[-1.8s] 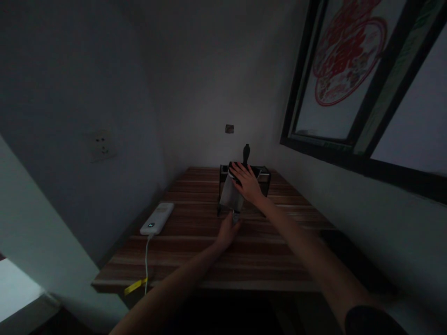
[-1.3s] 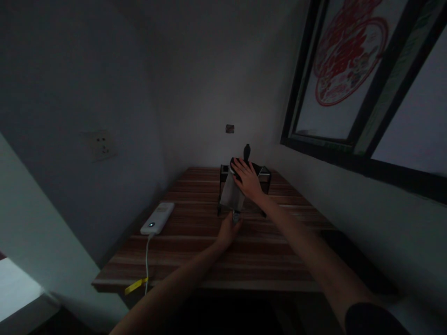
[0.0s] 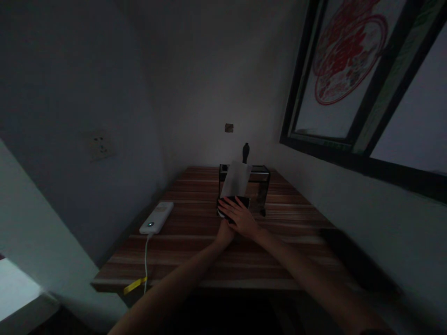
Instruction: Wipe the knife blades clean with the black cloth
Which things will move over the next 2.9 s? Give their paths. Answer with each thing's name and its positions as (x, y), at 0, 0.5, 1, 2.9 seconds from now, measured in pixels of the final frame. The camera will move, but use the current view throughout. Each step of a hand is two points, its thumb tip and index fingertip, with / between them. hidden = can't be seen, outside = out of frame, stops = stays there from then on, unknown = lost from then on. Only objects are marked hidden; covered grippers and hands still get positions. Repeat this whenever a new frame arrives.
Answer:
black cloth: (236, 205) (239, 193) (240, 169) (236, 203)
right hand: (227, 223)/(218, 207) (228, 207)/(221, 194) (233, 179)/(228, 166) (226, 219)/(218, 205)

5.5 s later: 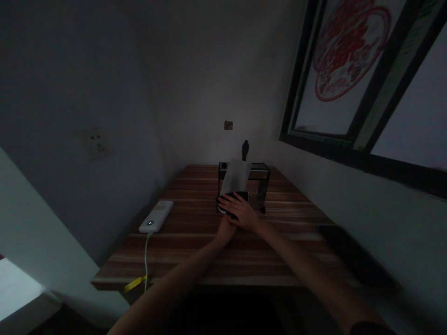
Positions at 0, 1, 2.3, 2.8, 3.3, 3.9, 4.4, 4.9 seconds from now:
black cloth: (235, 200) (241, 166) (232, 203) (239, 185) (242, 166) (260, 180) (264, 206) (249, 215)
right hand: (227, 217)/(218, 205) (233, 177)/(229, 162) (229, 223)/(218, 210) (233, 202)/(222, 189) (235, 177)/(228, 163) (262, 185)/(257, 173) (269, 200)/(266, 196) (251, 219)/(246, 213)

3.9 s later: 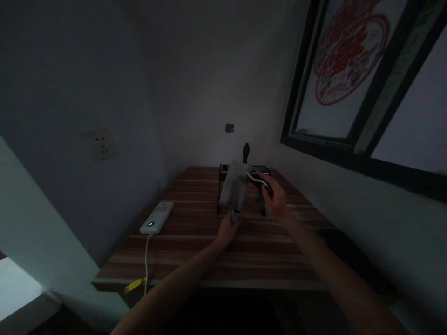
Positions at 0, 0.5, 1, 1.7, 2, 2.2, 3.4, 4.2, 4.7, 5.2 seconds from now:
steel cleaver: (235, 188) (237, 189) (240, 179) (297, 96) (286, 83) (282, 99) (262, 142) (259, 143) (258, 143) (254, 153)
black cloth: (261, 182) (265, 208) (249, 218) (245, 228) (247, 229) (250, 227) stops
left hand: (240, 218)/(239, 215) (239, 219)/(237, 216) (233, 214)/(230, 207) (248, 119)/(238, 121) (260, 80)/(259, 68) (268, 78)/(268, 71) (265, 125)/(263, 120) unknown
right hand: (263, 188)/(258, 176) (270, 203)/(267, 198) (251, 221)/(246, 215) (246, 245)/(240, 228) (249, 224)/(244, 219) (265, 203)/(260, 205) (261, 207)/(262, 196) stops

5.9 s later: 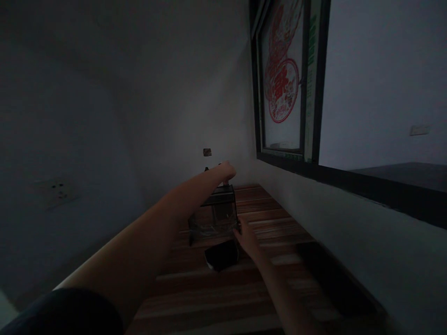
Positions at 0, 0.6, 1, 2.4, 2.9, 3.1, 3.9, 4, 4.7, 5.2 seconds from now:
steel cleaver: (223, 207) (223, 207) hidden (222, 208) (222, 208) (222, 208) (226, 205) (229, 203) (264, 201) (270, 205)
black metal knife rack: (213, 214) (213, 214) (213, 214) (212, 212) (213, 212) (212, 211) (217, 209) (221, 206) (255, 203) (263, 208)
black-handled knife: (207, 170) (207, 170) (207, 170) (207, 170) (207, 170) (207, 170) (211, 174) (215, 172) (249, 169) (257, 172)

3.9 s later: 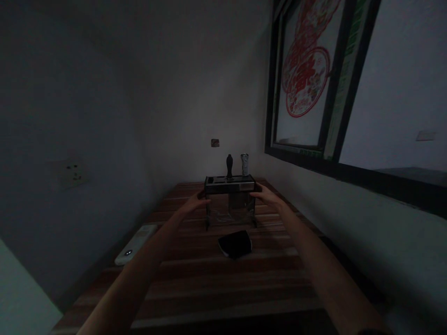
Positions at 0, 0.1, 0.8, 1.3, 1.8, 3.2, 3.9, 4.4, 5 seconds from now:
steel cleaver: (240, 197) (244, 195) (279, 195) (284, 199) stops
black cloth: (235, 244) (235, 244) (235, 244) (235, 244) (235, 244) (243, 247) (284, 244) (276, 242) (276, 242)
black metal knife rack: (230, 200) (234, 198) (268, 197) (275, 202) stops
black-handled knife: (229, 165) (233, 163) (268, 163) (275, 166) stops
left hand: (211, 201)/(211, 189) (215, 200)/(214, 187) (248, 201)/(246, 186) (255, 204)/(252, 189) (257, 204)/(253, 190) (233, 241)/(235, 237) (271, 243)/(276, 240) (248, 236)/(253, 237) (220, 226)/(223, 230)
right hand: (251, 194)/(247, 183) (254, 193)/(251, 182) (290, 192)/(287, 184) (297, 194)/(294, 189) (297, 196)/(294, 192) (249, 239)/(249, 235) (289, 233)/(285, 226) (272, 226)/(270, 224) (220, 235)/(216, 237)

